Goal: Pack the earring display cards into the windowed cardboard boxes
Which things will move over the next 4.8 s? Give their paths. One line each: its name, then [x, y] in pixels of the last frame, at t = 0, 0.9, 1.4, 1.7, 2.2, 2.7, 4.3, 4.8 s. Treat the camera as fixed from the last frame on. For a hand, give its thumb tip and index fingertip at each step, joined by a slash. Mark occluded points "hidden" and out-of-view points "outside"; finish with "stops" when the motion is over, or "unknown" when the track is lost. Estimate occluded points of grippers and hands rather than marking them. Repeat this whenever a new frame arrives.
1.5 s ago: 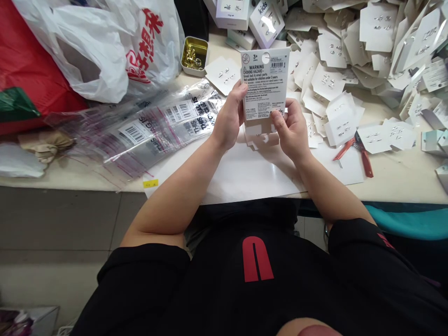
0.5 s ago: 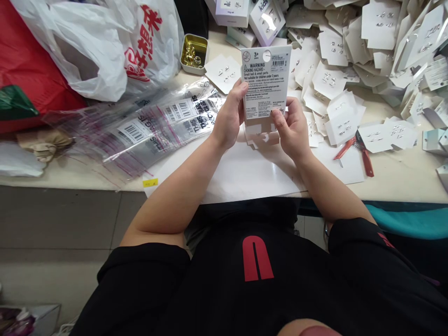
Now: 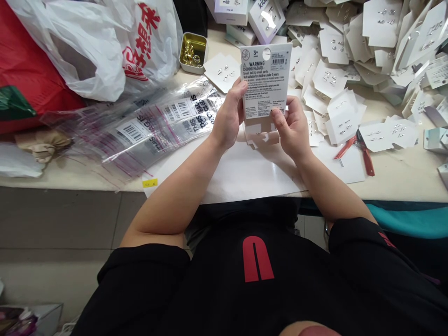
lilac and mint windowed kids box: [265, 83] [265, 82] [287, 62] [274, 111] [230, 61] [249, 91] hidden [240, 73]
white earring display card: [262, 138] [262, 138] [262, 138] [262, 138] [260, 127] [263, 125] [272, 114] [270, 111]
left hand: [243, 72]/[261, 82] [235, 69]/[257, 88] [250, 94]/[243, 37] [269, 116]/[271, 76] [235, 48]/[243, 78] [252, 76]/[259, 103] unknown

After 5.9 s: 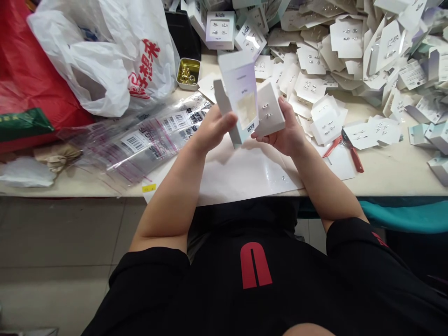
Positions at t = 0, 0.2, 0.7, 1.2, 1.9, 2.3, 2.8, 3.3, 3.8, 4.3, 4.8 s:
lilac and mint windowed kids box: [239, 101] [246, 106] [227, 78] [234, 99] [234, 95] [241, 77] [216, 93] [194, 85] [200, 84] [240, 127] [206, 88]
white earring display card: [268, 110] [267, 114] [280, 95] [263, 112] [264, 112] [263, 107] [244, 141] [238, 186] [246, 130] [273, 127] [259, 119]
left hand: [231, 111]/[250, 114] [248, 124]/[254, 120] [246, 121]/[236, 72] [242, 117]/[235, 79] [241, 113]/[237, 76] [241, 108]/[227, 54] [185, 72]/[196, 42] [136, 69]/[176, 65] [172, 65]/[195, 59] [235, 119]/[246, 124] [185, 77]/[185, 61]
right hand: [282, 91]/[247, 108] [273, 96]/[248, 112] [306, 80]/[267, 96] [271, 99]/[255, 113] [275, 98]/[253, 115] [260, 115]/[255, 99] [248, 130]/[237, 122] [231, 203]/[221, 150] [240, 153]/[234, 117] [269, 100]/[247, 127] [280, 97]/[244, 115]

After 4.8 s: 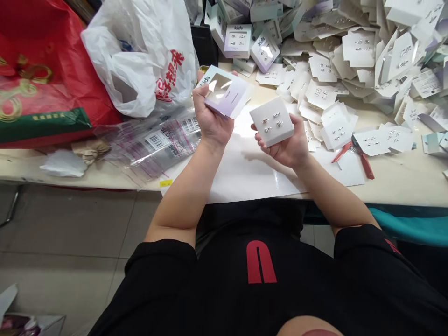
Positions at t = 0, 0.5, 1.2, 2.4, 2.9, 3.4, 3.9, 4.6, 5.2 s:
lilac and mint windowed kids box: [224, 92] [239, 103] [244, 107] [244, 109] [259, 120] [259, 113] [258, 126] stops
white earring display card: [272, 122] [260, 134] [264, 142] [256, 129] [259, 116] hidden hidden hidden hidden
left hand: [206, 83]/[208, 68] [201, 83]/[227, 79] [213, 75]/[236, 68] [213, 79]/[240, 74] [229, 80]/[255, 91] [236, 80]/[232, 64] [233, 86]/[255, 109] [240, 97]/[256, 113] [239, 95]/[255, 112]
right hand: [293, 102]/[257, 118] [269, 122]/[244, 131] [271, 117]/[247, 132] [263, 128]/[264, 112] [265, 128]/[269, 111] [262, 134]/[250, 139] [247, 155]/[241, 161] [245, 159]/[239, 166] [244, 157]/[239, 165]

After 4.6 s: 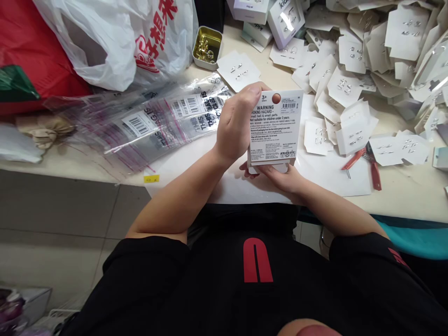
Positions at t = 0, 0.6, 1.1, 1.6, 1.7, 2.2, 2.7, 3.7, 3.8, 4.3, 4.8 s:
lilac and mint windowed kids box: [274, 128] [275, 129] [277, 128] [279, 129] [280, 129] [280, 130] [294, 103] [296, 127] [297, 128] [296, 126] [294, 128]
left hand: [257, 82]/[277, 108] [255, 79]/[275, 106] [252, 75]/[274, 101] [235, 54]/[276, 101] [235, 52]/[276, 101] [244, 54]/[277, 102] [277, 119]/[273, 52] [277, 141]/[290, 104] [278, 141]/[289, 106] [284, 141]/[287, 103] [279, 140]/[288, 103]
right hand: [252, 163]/[242, 168] [251, 161]/[243, 166] [253, 159]/[244, 162] [254, 159]/[244, 164] [253, 160]/[244, 163] [253, 161]/[243, 163] [287, 115]/[283, 135] [281, 121]/[276, 124] [282, 121]/[277, 127] [296, 118]/[293, 84] [291, 126]/[286, 89]

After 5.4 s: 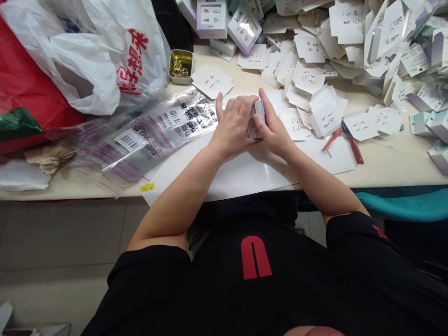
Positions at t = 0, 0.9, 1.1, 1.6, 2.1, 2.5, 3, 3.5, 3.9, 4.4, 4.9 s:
lilac and mint windowed kids box: [255, 119] [255, 119] [258, 116] [251, 44] outside outside outside stops
lilac and mint windowed kids box: hidden hidden hidden hidden hidden hidden hidden hidden [337, 38] [250, 56] [216, 88]
left hand: [263, 134]/[261, 100] [265, 136]/[260, 99] [268, 132]/[264, 96] [250, 102]/[223, 50] [250, 104]/[240, 73] [251, 104]/[241, 77] [253, 107]/[246, 87] [253, 111]/[247, 93] [254, 110]/[247, 92] [238, 90]/[244, 77] [218, 73]/[236, 86]
right hand: [252, 111]/[250, 89] [240, 128]/[256, 92] [243, 128]/[259, 86] [261, 56]/[259, 36] outside [259, 21]/outside [344, 67]/[346, 61] [339, 83]/[334, 75] [361, 30]/[347, 39] [274, 74]/[263, 81] [295, 81]/[293, 68]

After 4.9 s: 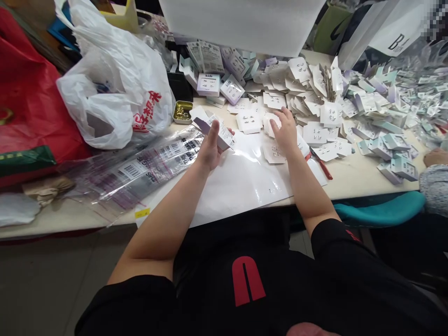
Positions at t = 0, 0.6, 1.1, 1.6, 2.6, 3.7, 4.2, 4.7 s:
lilac and mint windowed kids box: [212, 128] [212, 125] [215, 127] [224, 133] [221, 131] [230, 139] [231, 143] [226, 139]
white earring display card: [249, 120] [242, 111] [241, 121] [253, 129] [250, 126] [250, 134] [251, 140] [248, 138]
left hand: [215, 119]/[227, 126] [193, 107]/[222, 118] [208, 120]/[229, 123] [218, 130]/[237, 131] [217, 129]/[237, 128] [240, 172]/[242, 135] [243, 161]/[248, 139] [233, 154]/[242, 139]
right hand: [270, 121]/[268, 113] [254, 131]/[241, 117] [262, 126]/[252, 123] [250, 132]/[248, 129] [264, 121]/[242, 123] [260, 121]/[239, 130] [256, 123]/[236, 139] [249, 127]/[233, 137]

